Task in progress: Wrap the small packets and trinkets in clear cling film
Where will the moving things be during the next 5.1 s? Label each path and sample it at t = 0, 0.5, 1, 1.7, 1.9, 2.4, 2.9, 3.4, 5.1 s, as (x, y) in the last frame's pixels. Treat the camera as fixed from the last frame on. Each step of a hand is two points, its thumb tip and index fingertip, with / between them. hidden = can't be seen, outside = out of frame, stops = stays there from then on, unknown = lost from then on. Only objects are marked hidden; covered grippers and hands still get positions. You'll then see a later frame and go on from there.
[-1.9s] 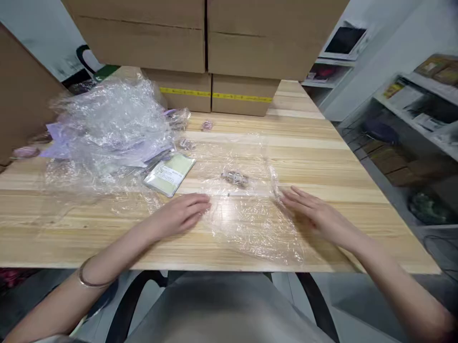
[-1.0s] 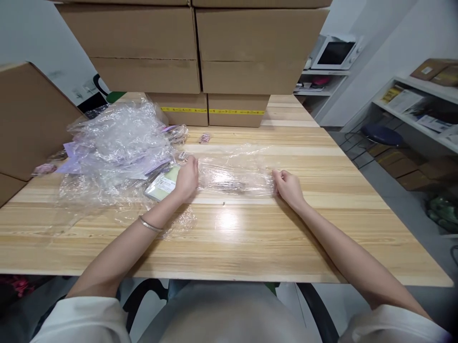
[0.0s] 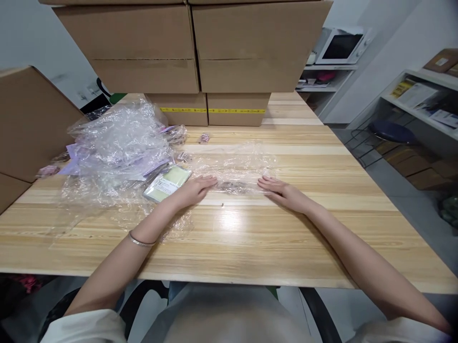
clear cling film sheet: (236, 174) (237, 181) (236, 182) (237, 187) (236, 188) (246, 187) (247, 184) (228, 185) hidden
small dark trinket: (233, 184) (234, 184) (234, 187) (236, 188) (235, 189) (241, 186) (242, 188) (229, 185) hidden
left hand: (209, 190)/(219, 182) (202, 175)/(195, 186) (207, 198)/(216, 187) (212, 199)/(216, 182) (209, 191)/(214, 189) (219, 187)/(229, 175) (253, 203)/(253, 184) (213, 196)/(219, 180) (176, 176)/(178, 167)
right hand: (267, 195)/(256, 184) (271, 178)/(280, 190) (266, 206)/(252, 192) (267, 204)/(259, 182) (271, 197)/(262, 193) (280, 178)/(288, 171) (256, 193)/(258, 202) (239, 203)/(234, 186) unknown

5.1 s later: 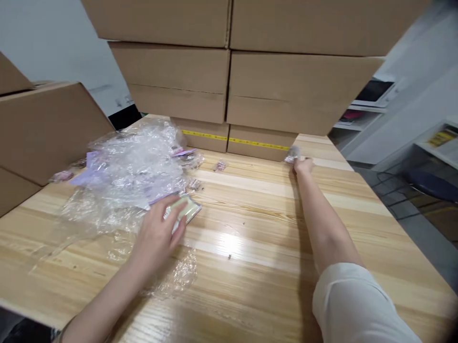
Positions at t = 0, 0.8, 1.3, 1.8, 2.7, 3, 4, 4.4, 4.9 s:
clear cling film sheet: hidden (155, 239) (221, 258) (253, 263) (244, 330) (252, 316) (252, 316) (269, 293) (269, 258)
green and silver foil packet: hidden (192, 227) (243, 234) (255, 235) (284, 235) (259, 279) (276, 303) (287, 303) (264, 280)
purple packet: hidden (176, 234) (217, 221) (221, 221) (221, 221) (219, 208) (268, 296) (272, 312) (264, 286)
left hand: (184, 216)/(187, 204) (232, 246)/(241, 226) (186, 208)/(184, 197) (249, 267)/(250, 247) (264, 279)/(267, 272) (225, 224)/(223, 203) (237, 266)/(262, 285) outside/(259, 296) (206, 259)/(210, 249)

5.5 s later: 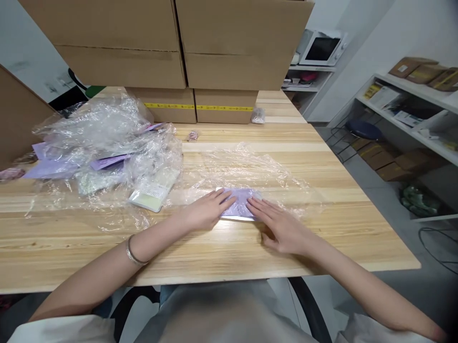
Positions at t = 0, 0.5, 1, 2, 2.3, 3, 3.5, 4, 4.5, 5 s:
clear cling film sheet: (241, 186) (238, 179) (246, 181) (240, 184) (241, 184) (245, 179) (242, 178) (231, 181) (242, 175) (249, 178)
green and silver foil packet: (239, 212) (240, 188) (238, 189) (240, 188) (241, 187) (244, 179) (245, 178) (238, 180) (242, 176) (248, 178)
purple packet: (239, 202) hidden hidden (236, 186) (236, 184) hidden hidden hidden hidden hidden
left hand: (217, 213)/(236, 198) (202, 189)/(199, 195) (207, 197)/(216, 182) (202, 183)/(203, 174) (218, 200)/(222, 186) (217, 180)/(223, 171) (242, 200)/(250, 190) (205, 190)/(204, 175) (251, 189)/(258, 172) (246, 191)/(249, 171)
right hand: (263, 225)/(246, 202) (264, 187)/(262, 195) (293, 181)/(296, 166) (275, 179)/(276, 170) (273, 194)/(260, 188) (271, 170)/(276, 161) (277, 163)/(274, 163) (240, 186)/(231, 177) (248, 193)/(256, 165) (253, 191)/(245, 177)

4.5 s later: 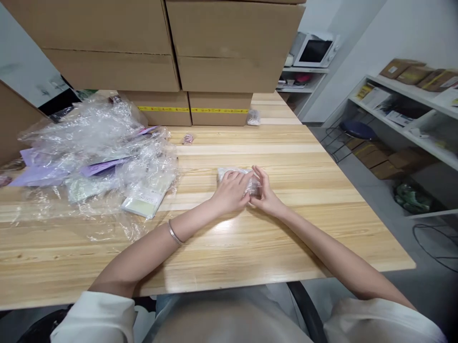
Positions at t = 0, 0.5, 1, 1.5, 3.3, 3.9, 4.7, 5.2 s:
clear cling film sheet: (238, 179) (245, 182) (255, 157) (265, 120) stops
green and silver foil packet: (238, 180) (245, 182) (255, 157) (265, 126) stops
clear cling film sheet: hidden hidden hidden hidden hidden (235, 210) (245, 198) (243, 198)
heap of crumpled cling film: (95, 152) (95, 152) (95, 152) (95, 152) (95, 152) (95, 152) (95, 152) (85, 149)
left hand: (247, 193)/(254, 176) (242, 196)/(245, 175) (223, 207)/(230, 186) (205, 205)/(210, 186) unknown
right hand: (244, 197)/(252, 169) (249, 194)/(241, 181) (269, 169)/(261, 158) (274, 115)/(280, 114) unknown

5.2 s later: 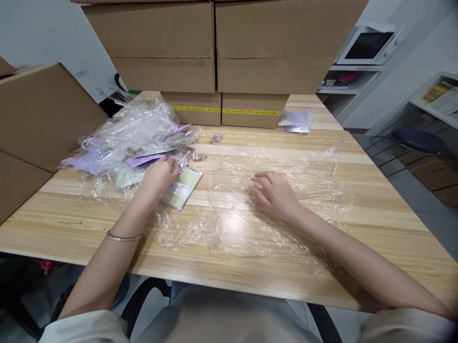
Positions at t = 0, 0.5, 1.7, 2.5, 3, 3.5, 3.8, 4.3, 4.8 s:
clear cling film sheet: (272, 205) (272, 205) (272, 205) (272, 184) (275, 181) (270, 179) (265, 175) (264, 178) (264, 179)
green and silver foil packet: (182, 187) (177, 188) (271, 198) (267, 196) (269, 195) (267, 189) (263, 180) (261, 187) (264, 179)
heap of crumpled cling film: (135, 140) (112, 154) (122, 154) stops
left hand: (176, 165)/(175, 163) (178, 167)/(171, 163) (266, 231)/(268, 203) (222, 180)/(220, 169) (233, 209)/(252, 194) (217, 177)/(213, 186) (213, 166)/(207, 178) (220, 184)/(221, 170) (220, 175)/(221, 180)
right hand: (252, 191)/(249, 183) (180, 188)/(193, 170) (295, 245)/(288, 229) (306, 192)/(315, 198) (309, 226)/(291, 199) (322, 190)/(313, 201) (311, 175)/(310, 187) (306, 193)/(301, 178) (306, 183)/(303, 191)

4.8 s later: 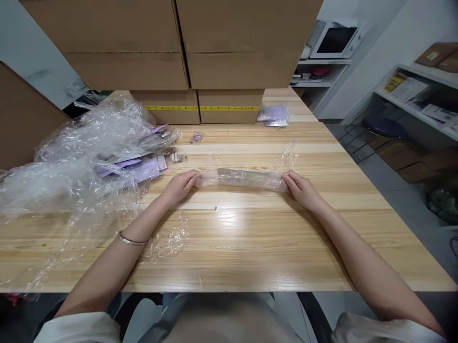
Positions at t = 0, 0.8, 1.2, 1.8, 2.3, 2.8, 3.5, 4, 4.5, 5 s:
clear cling film sheet: (243, 176) (242, 182) (236, 180) (212, 176) (213, 181) (240, 175) (238, 180) (291, 110) (268, 107) (258, 109)
green and silver foil packet: (245, 176) (242, 182) (243, 181) (224, 174) (230, 181) (240, 175) (239, 180) (291, 110) (268, 107) (258, 109)
left hand: (199, 176)/(202, 181) (230, 194)/(235, 180) (246, 203)/(251, 188) (236, 200)/(241, 196) (180, 178)/(171, 171) (234, 176)/(241, 169) (226, 183)/(238, 179) (191, 186)/(198, 183) (198, 190)/(206, 190) (203, 197)/(210, 197)
right hand: (283, 176)/(283, 184) (287, 169)/(297, 159) (274, 197)/(272, 190) (232, 175)/(229, 166) (229, 189)/(223, 176) (232, 183)/(228, 170) (247, 200)/(239, 181) (294, 115)/(296, 115) (267, 116)/(284, 101) (173, 143)/(168, 140)

